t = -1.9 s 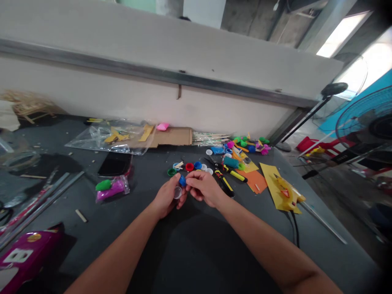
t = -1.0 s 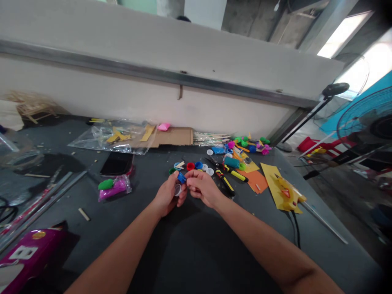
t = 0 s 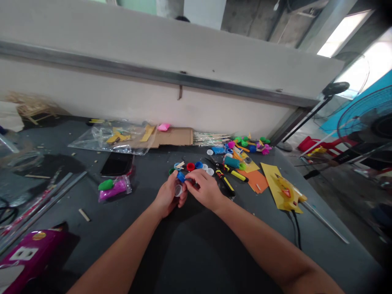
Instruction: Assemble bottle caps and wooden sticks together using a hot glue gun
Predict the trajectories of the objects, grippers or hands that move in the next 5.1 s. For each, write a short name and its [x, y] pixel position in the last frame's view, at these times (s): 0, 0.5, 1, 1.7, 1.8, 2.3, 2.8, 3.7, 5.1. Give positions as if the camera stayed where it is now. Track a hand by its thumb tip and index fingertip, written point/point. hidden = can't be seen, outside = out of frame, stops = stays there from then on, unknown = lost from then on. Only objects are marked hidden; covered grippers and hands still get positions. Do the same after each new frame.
left hand: [177, 170]/[183, 189] [179, 172]/[184, 189] [175, 169]/[177, 187] [180, 172]/[184, 189] [180, 172]/[184, 190] [179, 172]/[183, 190] [179, 172]/[182, 190] [185, 178]/[186, 184] [183, 177]/[184, 185]
right hand: [189, 183]/[184, 181] [189, 183]/[187, 185] [196, 181]/[196, 183] [186, 182]/[187, 181] [187, 184]/[190, 181] [189, 186]/[189, 181] [186, 186]/[188, 181] [187, 183]/[185, 176] [193, 186]/[193, 188]

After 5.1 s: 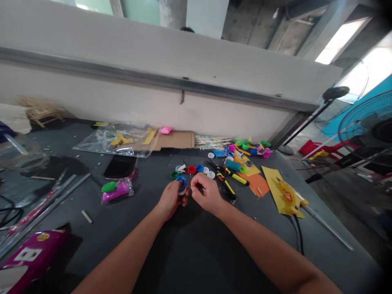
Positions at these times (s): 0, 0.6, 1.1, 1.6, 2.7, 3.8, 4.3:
right hand: [195, 189]/[194, 191] [189, 184]/[187, 180] [192, 183]/[187, 183] [190, 182]/[188, 183] [193, 184]/[191, 185] [191, 182]/[191, 182] [192, 188]/[193, 188]

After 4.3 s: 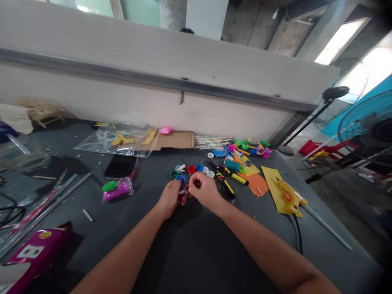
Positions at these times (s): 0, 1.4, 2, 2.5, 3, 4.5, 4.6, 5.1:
blue and white bottle cap assembly: [182, 183] [185, 185] [184, 183] [183, 183] [185, 185] [189, 184] stops
left hand: [185, 180]/[186, 187] [187, 181]/[188, 188] [186, 180]/[187, 187] [185, 180]/[187, 188] [187, 181]/[188, 189] [191, 181]/[190, 189] [191, 183]/[190, 190] [189, 187]/[190, 192]
right hand: [191, 187]/[192, 187] [192, 184]/[192, 184] [192, 183]/[194, 184] [192, 179]/[198, 181] [192, 183]/[188, 186] [190, 185]/[188, 175] [190, 186]/[187, 177] [190, 186]/[186, 178]

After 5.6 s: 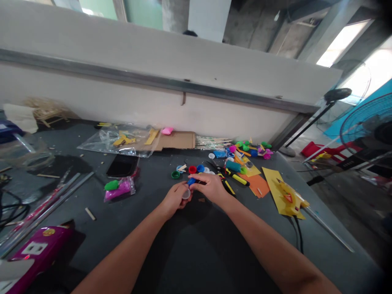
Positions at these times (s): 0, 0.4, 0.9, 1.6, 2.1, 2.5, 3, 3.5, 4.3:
left hand: [190, 185]/[191, 191] [190, 187]/[190, 190] [190, 182]/[190, 191] [190, 186]/[189, 189] [190, 183]/[190, 190] [190, 184]/[189, 190] [189, 181]/[189, 191] [189, 185]/[189, 189] [186, 180]/[187, 180]

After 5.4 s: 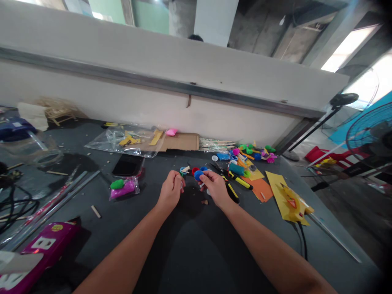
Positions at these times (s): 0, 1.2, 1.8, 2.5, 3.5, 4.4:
left hand: [180, 175]/[182, 182] [193, 181]/[193, 182] stops
right hand: [200, 176]/[198, 176] [193, 184]/[191, 174] stops

